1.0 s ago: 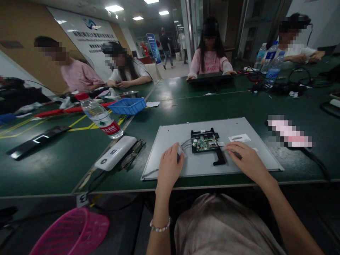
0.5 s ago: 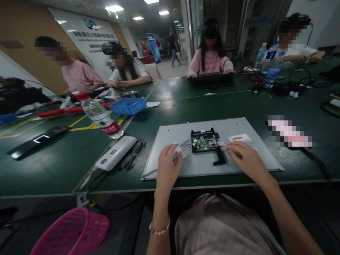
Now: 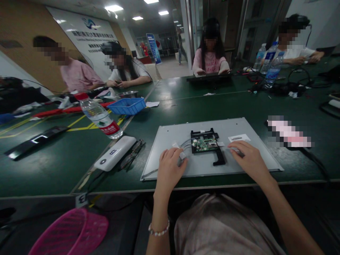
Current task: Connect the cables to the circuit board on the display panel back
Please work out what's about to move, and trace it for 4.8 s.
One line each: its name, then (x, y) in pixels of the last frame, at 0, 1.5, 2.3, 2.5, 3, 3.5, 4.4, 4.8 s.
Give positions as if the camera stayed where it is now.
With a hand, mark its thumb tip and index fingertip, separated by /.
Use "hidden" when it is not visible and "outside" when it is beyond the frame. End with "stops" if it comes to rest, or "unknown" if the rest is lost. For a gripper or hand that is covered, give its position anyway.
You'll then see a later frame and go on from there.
long white tape strip: (179, 150) (173, 147) (167, 142) (166, 144) stops
short white tape strip: hidden (203, 131) (209, 123) (209, 123) (209, 124) (209, 124) hidden hidden
left hand: (185, 159)/(185, 153) (180, 157)/(186, 153) (174, 154)/(174, 148) (174, 152)/(172, 145) (210, 153)/(205, 141) (209, 156)/(205, 143) (210, 156)/(206, 144) unknown
right hand: (233, 151)/(228, 148) (221, 130)/(218, 128) (214, 124)/(208, 125) (216, 122)/(209, 121) (209, 125)/(207, 126) (209, 124)/(208, 123) (207, 128)/(209, 129) (208, 131)/(208, 134)

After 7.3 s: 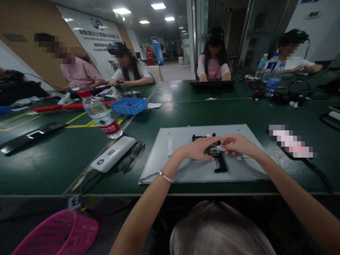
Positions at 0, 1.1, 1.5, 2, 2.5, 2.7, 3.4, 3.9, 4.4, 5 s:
long white tape strip: (170, 147) (170, 147) (171, 148) (176, 152) (179, 156) (180, 157) (180, 159) (174, 152) (175, 150) (166, 151)
white tape strip: (221, 148) (223, 148) (224, 148) (224, 148) (223, 147) (223, 148) (224, 144) (236, 144) (247, 144) hidden
short white tape strip: hidden (210, 135) (210, 135) (210, 135) (210, 135) (210, 135) (210, 135) (210, 135) (210, 132) (211, 128)
left hand: (213, 160)/(224, 139) (199, 135)/(203, 129) (171, 139)/(173, 138) (175, 144)/(176, 144) (180, 160)/(182, 151) (181, 160)/(182, 151) (184, 163)/(182, 151) (179, 163)/(183, 156) (178, 163)/(183, 160) (171, 148)/(173, 148)
right hand: (223, 147)/(222, 146) (227, 143)/(225, 145) (226, 145)/(224, 148) (226, 143)/(224, 146) (227, 143)/(224, 145) (228, 142)/(225, 143) (228, 145)/(226, 144) (230, 136)/(227, 132) (209, 134)/(208, 136) (216, 128)/(211, 128)

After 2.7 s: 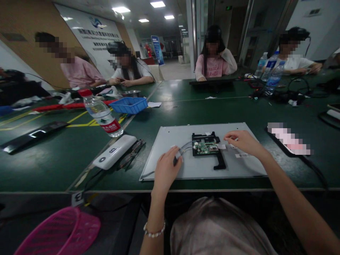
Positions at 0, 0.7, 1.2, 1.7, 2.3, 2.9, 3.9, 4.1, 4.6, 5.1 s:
long white tape strip: (179, 154) (179, 155) (173, 149) (175, 147) (166, 148) hidden hidden hidden hidden hidden
white tape strip: (222, 146) (225, 142) (233, 141) (241, 140) stops
short white tape strip: (209, 133) (209, 133) (209, 133) (209, 130) (210, 127) hidden (207, 126) (207, 127) (207, 126) hidden
left hand: (180, 157)/(182, 149) (184, 161)/(181, 148) (178, 160)/(182, 154) (177, 160)/(182, 157) (171, 146)/(173, 146) (196, 154)/(197, 130) (197, 153)/(202, 130) (198, 153)/(201, 130) (197, 152)/(200, 128) unknown
right hand: (227, 140)/(224, 141) (226, 143)/(225, 142) (229, 135)/(226, 130) (209, 133)/(207, 134) (215, 126)/(210, 127) (208, 147)/(201, 131) (214, 131)/(209, 126) (211, 130)/(209, 129) (210, 126)/(208, 126) (209, 133)/(204, 134)

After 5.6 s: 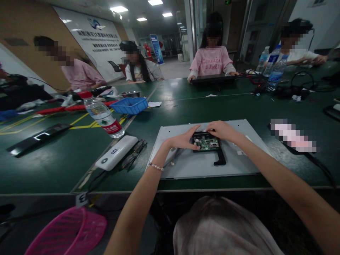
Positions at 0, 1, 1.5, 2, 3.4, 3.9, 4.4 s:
white tape strip: (243, 139) (243, 139) (243, 139) (235, 137) (221, 143) stops
right hand: (210, 132)/(206, 133) (207, 133)/(205, 133) (219, 124)/(216, 127) (237, 137)/(233, 134) (222, 145)/(221, 144) (222, 140)/(220, 140) (222, 141)/(218, 143)

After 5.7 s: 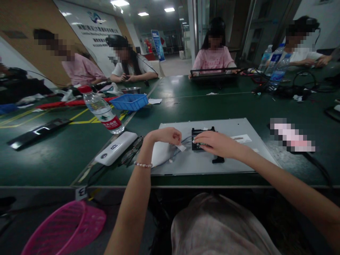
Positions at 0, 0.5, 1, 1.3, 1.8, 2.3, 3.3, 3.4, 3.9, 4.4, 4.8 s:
left hand: (180, 146)/(179, 144) (181, 148)/(178, 144) (177, 145)/(176, 143) (179, 147)/(175, 142) (181, 150)/(176, 143) (179, 147)/(175, 143) (182, 135)/(181, 137) (183, 132)/(182, 135) (196, 142)/(200, 128) (197, 142)/(198, 126) (202, 123)/(198, 115)
right hand: (202, 147)/(193, 146) (188, 159)/(184, 158) (187, 168)/(187, 161) (186, 167)/(188, 162) (188, 166)/(190, 164) (188, 164)/(189, 164) (193, 152)/(190, 153) (200, 141)/(196, 141) (208, 128)/(206, 130) (212, 122)/(207, 123) (217, 126)/(214, 124)

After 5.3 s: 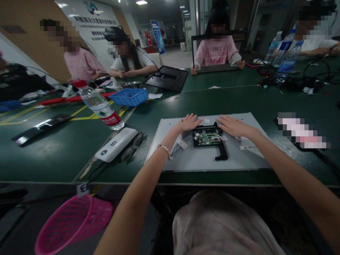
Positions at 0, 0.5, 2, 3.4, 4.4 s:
long white tape strip: (182, 144) (182, 144) (182, 144) (176, 130) hidden
white tape strip: (224, 138) (224, 138) (223, 133) (248, 129) (248, 129)
left hand: (201, 121)/(199, 117) (204, 119)/(197, 113) (200, 115)/(196, 112) (168, 125)/(172, 125) (198, 143)/(198, 118)
right hand: (219, 125)/(217, 119) (219, 123)/(218, 117) (224, 134)/(221, 131) (209, 115)/(208, 118) (205, 114)/(202, 115)

